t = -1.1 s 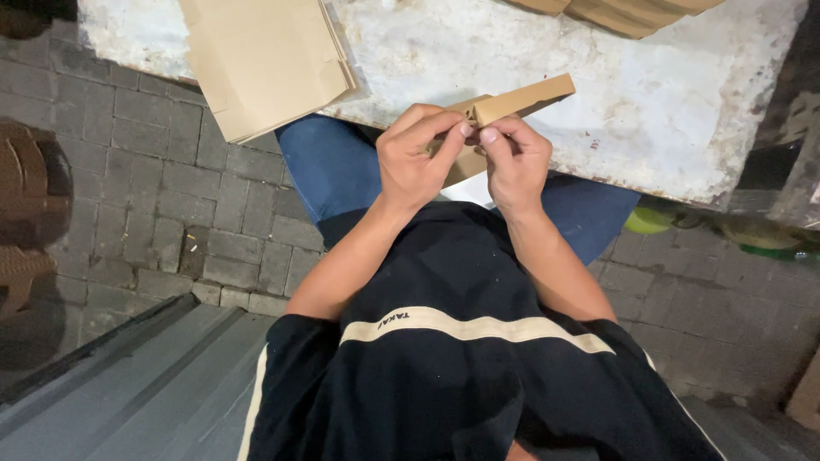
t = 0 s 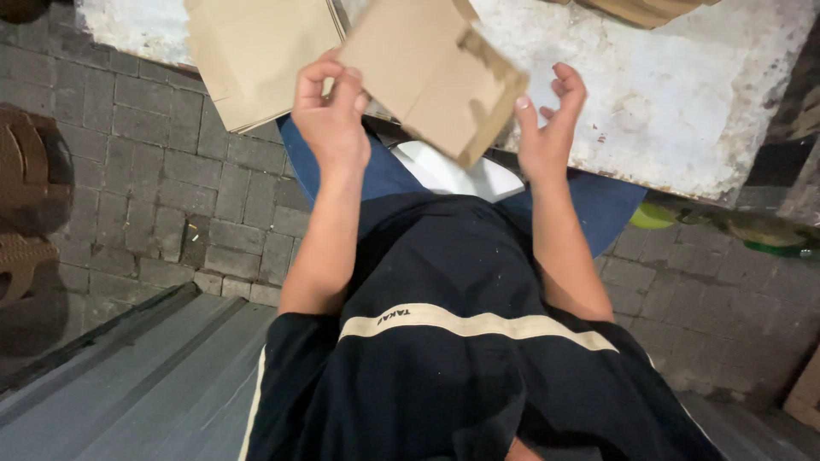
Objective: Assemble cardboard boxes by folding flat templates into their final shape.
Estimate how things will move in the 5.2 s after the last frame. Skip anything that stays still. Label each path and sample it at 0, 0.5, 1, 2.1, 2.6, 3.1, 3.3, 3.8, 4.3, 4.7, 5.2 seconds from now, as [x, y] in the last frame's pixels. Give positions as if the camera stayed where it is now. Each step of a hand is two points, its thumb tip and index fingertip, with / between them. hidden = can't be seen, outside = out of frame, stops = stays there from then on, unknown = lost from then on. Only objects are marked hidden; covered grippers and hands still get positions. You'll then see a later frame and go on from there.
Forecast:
folded brown cardboard box: [446, 79] [464, 77] [467, 75] hidden hidden hidden hidden hidden hidden hidden hidden
flat cardboard box template: [265, 54] [265, 54] [265, 54] [265, 54] [265, 54] outside outside outside outside outside [245, 26]
left hand: [360, 73]/[347, 75] [404, 120]/[400, 127] [433, 133]/[432, 142] [483, 68]/[491, 29] [367, 96]/[320, 54] [347, 86]/[328, 72] [337, 77]/[327, 76] [302, 61]/[300, 70] [346, 74]/[321, 71] [348, 73]/[326, 75] [304, 81]/[315, 92]
right hand: [523, 101]/[550, 72] [482, 111]/[523, 62] [462, 139]/[467, 108] outside unknown

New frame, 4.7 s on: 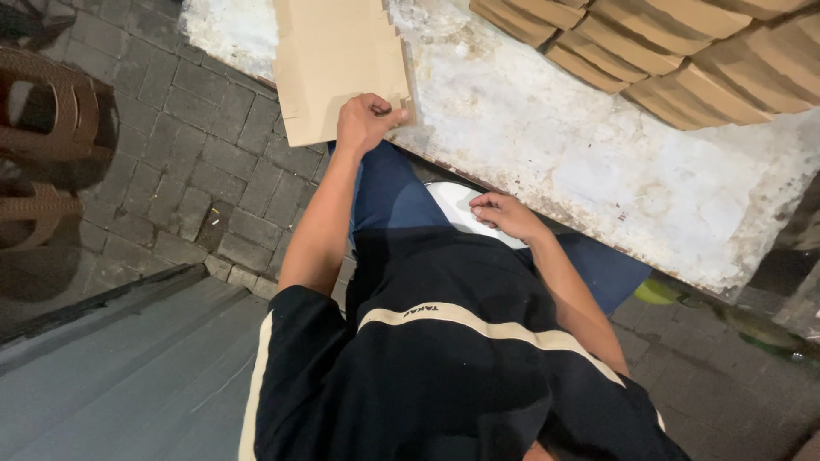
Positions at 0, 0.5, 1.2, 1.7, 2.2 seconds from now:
flat cardboard box template: [340, 64] [345, 82] [298, 85] [268, 96] [455, 141]
left hand: [410, 116]/[388, 112] [367, 113]/[374, 124] [294, 88]/[304, 81] [258, 104]/[259, 112] [452, 192]/[437, 198]
right hand: [474, 212]/[471, 205] [473, 232]/[474, 236] [502, 244]/[486, 226] [561, 247]/[564, 239] [538, 217]/[564, 184]

